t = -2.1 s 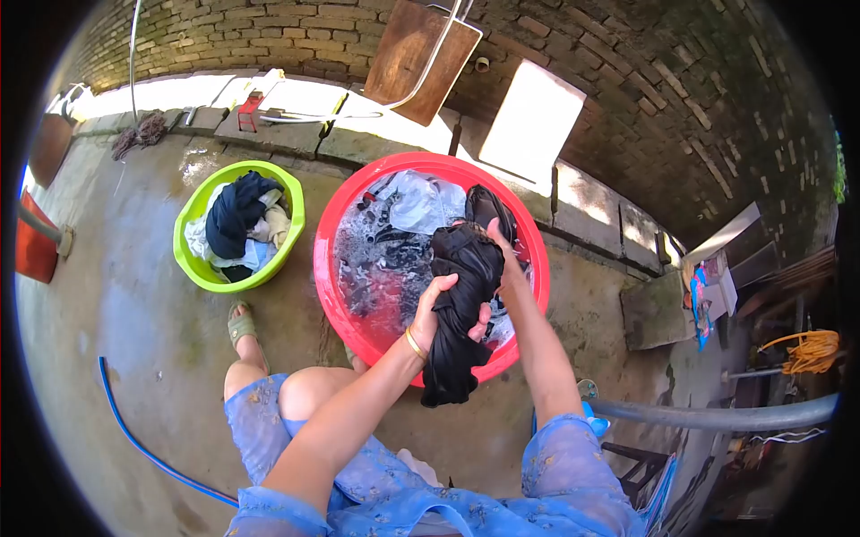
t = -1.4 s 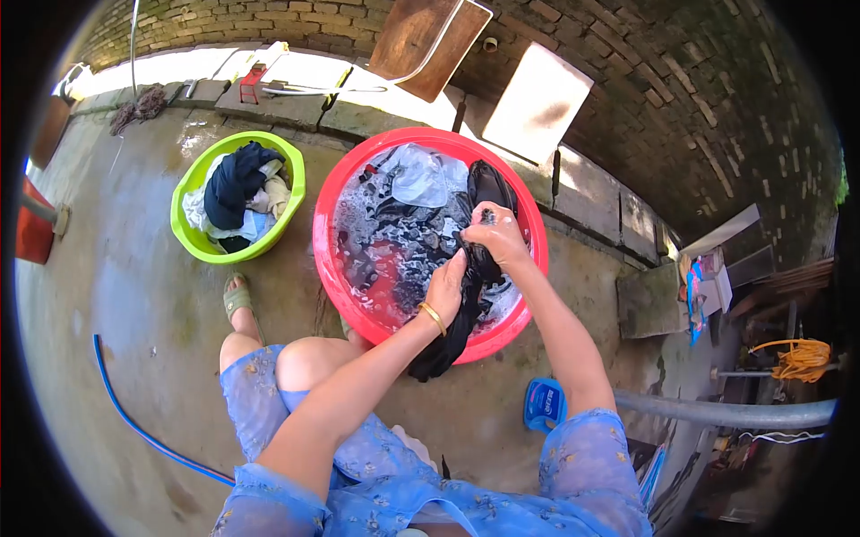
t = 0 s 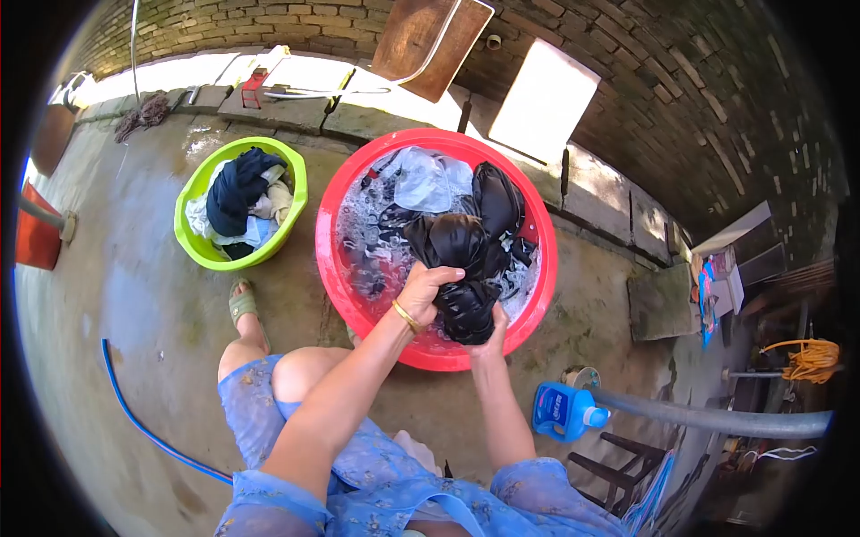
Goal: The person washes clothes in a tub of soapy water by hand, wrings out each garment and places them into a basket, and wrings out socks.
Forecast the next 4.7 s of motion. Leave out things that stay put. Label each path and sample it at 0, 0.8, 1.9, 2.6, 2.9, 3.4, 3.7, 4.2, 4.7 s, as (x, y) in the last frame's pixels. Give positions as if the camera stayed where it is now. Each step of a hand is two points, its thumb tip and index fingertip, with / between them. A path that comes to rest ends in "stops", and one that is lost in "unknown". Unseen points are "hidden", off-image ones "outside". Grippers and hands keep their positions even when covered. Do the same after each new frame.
black garment with white label: (457, 273) (462, 305) (252, 166) (278, 216) (278, 216) (278, 216) (272, 218) (261, 203) (253, 203)
black and grey garment: (423, 191) (423, 191) (423, 191) (414, 192) (422, 230) (428, 245) (425, 254) (423, 274) (422, 284)
left hand: (462, 274)/(463, 248) (453, 258)/(467, 272) (259, 151)/(236, 129) (372, 228)/(369, 215) (384, 240)/(381, 234) (312, 238)/(301, 231) (278, 241)/(278, 251) (231, 165)/(237, 178) (382, 256)/(376, 251)
right hand: (490, 297)/(476, 286) (481, 227)/(449, 228) (419, 277)/(424, 273) (397, 223)/(399, 219) (435, 297)/(437, 294) (401, 226)/(414, 223) (425, 240)/(423, 239) (426, 289)/(440, 284) (474, 292)/(476, 291)

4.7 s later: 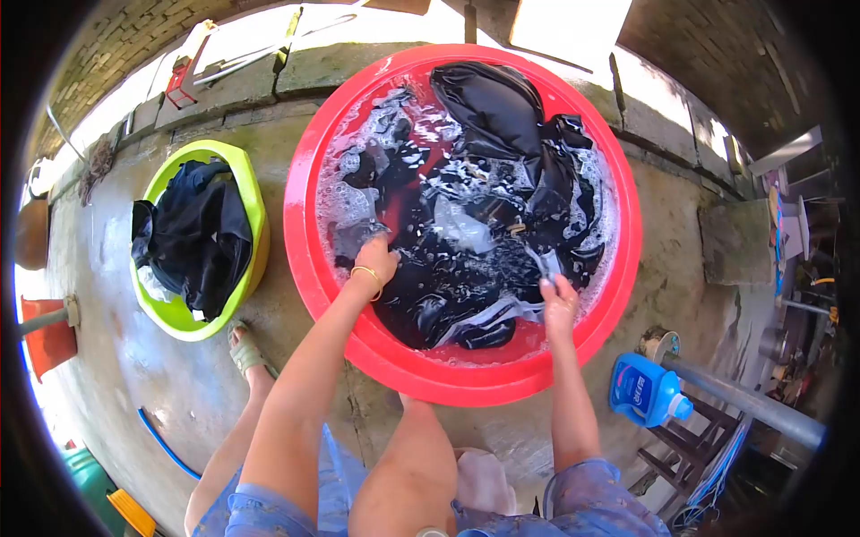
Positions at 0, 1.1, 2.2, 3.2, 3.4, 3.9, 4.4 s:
black and grey garment: (464, 282) (441, 327) (458, 315) (481, 352) (510, 443) (463, 353) (439, 312)
left hand: (396, 255)/(386, 248) (314, 305)/(313, 286) (423, 292)/(442, 280) (372, 358)/(387, 316) (344, 411)/(375, 385) (469, 325)/(460, 338) (385, 326)/(375, 291)
right hand: (540, 283)/(542, 278) (509, 404)/(511, 388) (492, 287)/(476, 256) (596, 326)/(591, 311) (659, 368)/(652, 352) (453, 356)/(466, 299) (460, 306)/(467, 288)

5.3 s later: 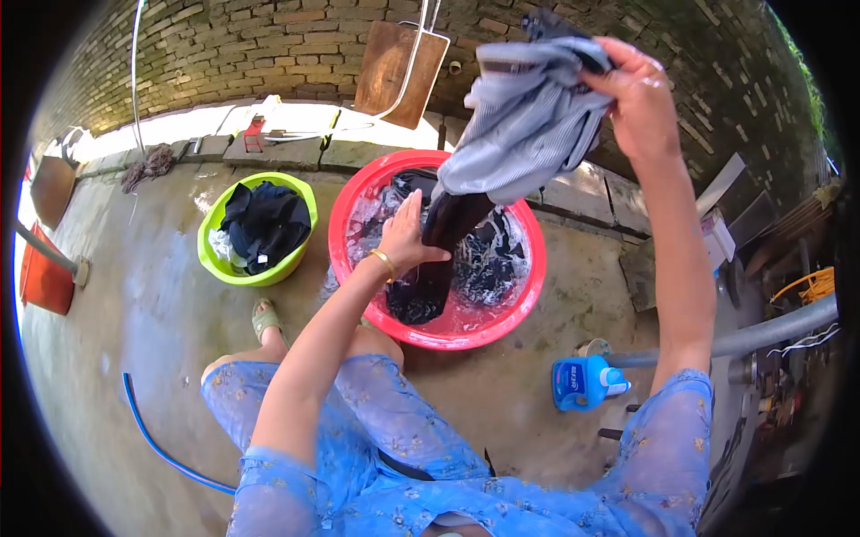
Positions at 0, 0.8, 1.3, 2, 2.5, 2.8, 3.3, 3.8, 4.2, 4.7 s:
black and grey garment: (500, 154) (414, 273) (453, 186) (407, 260) (442, 248) (470, 206) (422, 267) (446, 260) (456, 223) (468, 285)
left hand: (443, 253)/(420, 195) (424, 253)/(427, 258) (472, 218)/(463, 192) (451, 286)/(449, 265) (412, 249)/(405, 240) (405, 242)/(399, 234) (401, 238)/(398, 232) (413, 251)/(405, 258) (398, 238)/(434, 245) (407, 230)/(409, 232)
right hand: (578, 69)/(568, 48) (423, 251)/(432, 245) (458, 200)/(482, 169) (435, 313)/(438, 307) (466, 228)/(463, 203) (500, 183)/(505, 134) (426, 299)/(424, 280) (455, 222)/(458, 211) (505, 208)/(486, 168) (555, 365)/(541, 299)

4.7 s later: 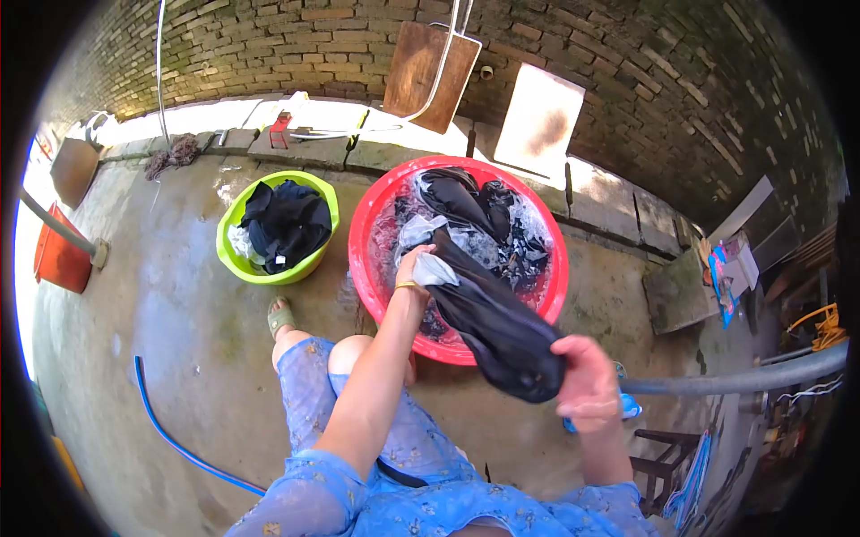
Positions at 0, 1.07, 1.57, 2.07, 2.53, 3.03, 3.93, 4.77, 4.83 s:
black and grey garment: (484, 311) (499, 268) (482, 293) (485, 286) (483, 284) (499, 311) (515, 257) (500, 297) (501, 302)
left hand: (427, 244)/(430, 246) (499, 267)/(495, 266) (498, 309)/(487, 308) (475, 267)/(487, 269) (451, 267)/(471, 266) (509, 304)/(508, 313) (465, 250)/(495, 262) (503, 289)/(500, 259) (509, 301)/(513, 270)
right hand: (561, 410)/(556, 340) (509, 234)/(500, 233) (484, 251)/(493, 251) (508, 280)/(490, 274) (516, 259)/(500, 254) (493, 267)/(489, 266) (548, 223)/(554, 214) (526, 297)/(506, 286) (522, 292)/(502, 282)

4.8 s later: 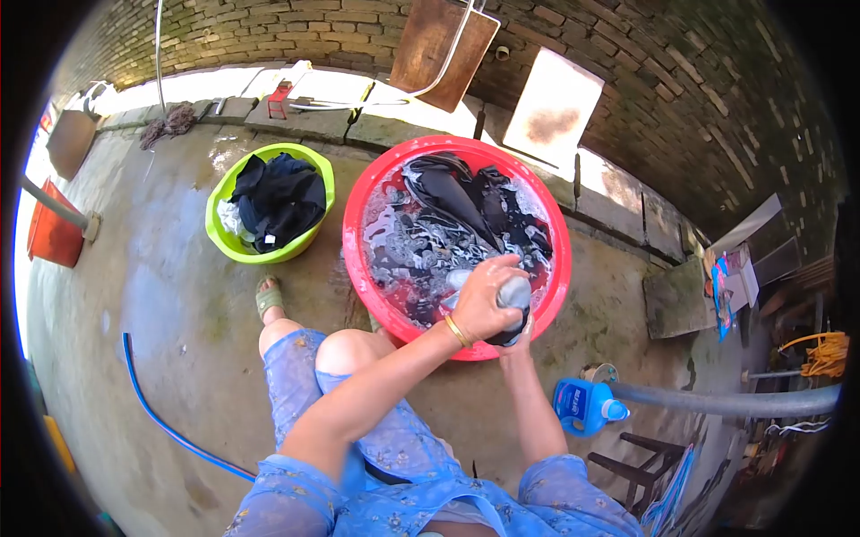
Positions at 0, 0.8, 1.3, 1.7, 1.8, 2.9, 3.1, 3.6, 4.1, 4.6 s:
black and grey garment: (504, 306) (486, 292) (407, 219) (278, 193) (269, 195) (265, 202) stops
black garment with tan trim: (450, 196) (450, 196) (450, 196) (450, 196) (450, 196) (444, 203) (454, 215) (457, 219) (471, 239) (467, 243)
left hand: (513, 309)/(521, 275) (506, 356)/(519, 339) (410, 199)/(412, 189) (272, 181)/(261, 149) (276, 198)/(270, 166) (404, 272)/(404, 264) (383, 247)/(386, 240) (431, 289)/(442, 271) (443, 251)/(446, 239) (432, 267)/(431, 252)
right hand: (526, 294)/(506, 282) (484, 271)/(482, 277) (432, 216)/(423, 215) (414, 259)/(415, 258) (415, 254)/(418, 248) (461, 260)/(467, 262) (492, 251)/(491, 252) (476, 286)/(481, 277) (529, 266)/(529, 259) (510, 289)/(513, 289)

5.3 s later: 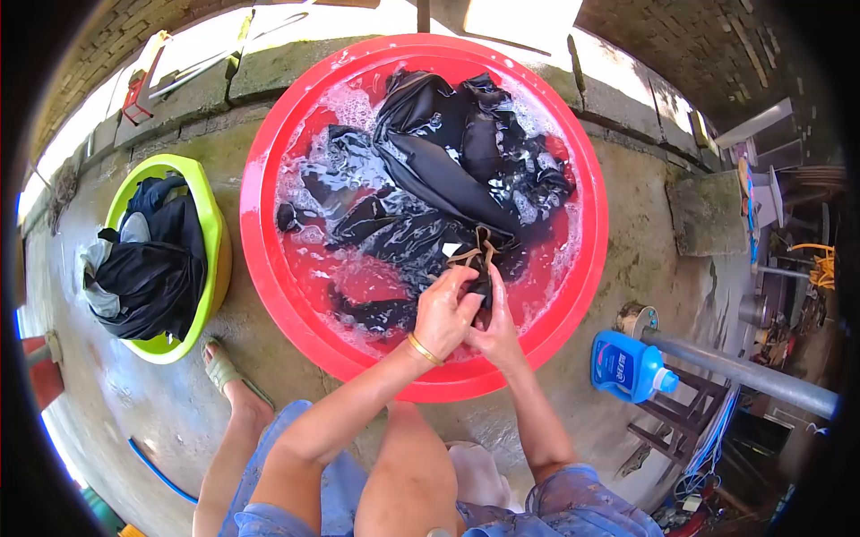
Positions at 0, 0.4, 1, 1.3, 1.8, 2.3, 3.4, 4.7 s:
black garment with tan trim: (443, 208) (439, 199) (511, 316) (680, 435) (749, 90) (447, 328) (445, 240) (433, 358)
left hand: (471, 297)/(475, 279) (448, 305)/(452, 287) outside (538, 462)/(518, 410) (524, 267)/(540, 270) (395, 311)/(433, 317) (491, 500)/(475, 458) (358, 428)/(347, 403)
right hand: (465, 310)/(490, 266) (447, 294)/(447, 278) (620, 369)/(603, 358) unknown

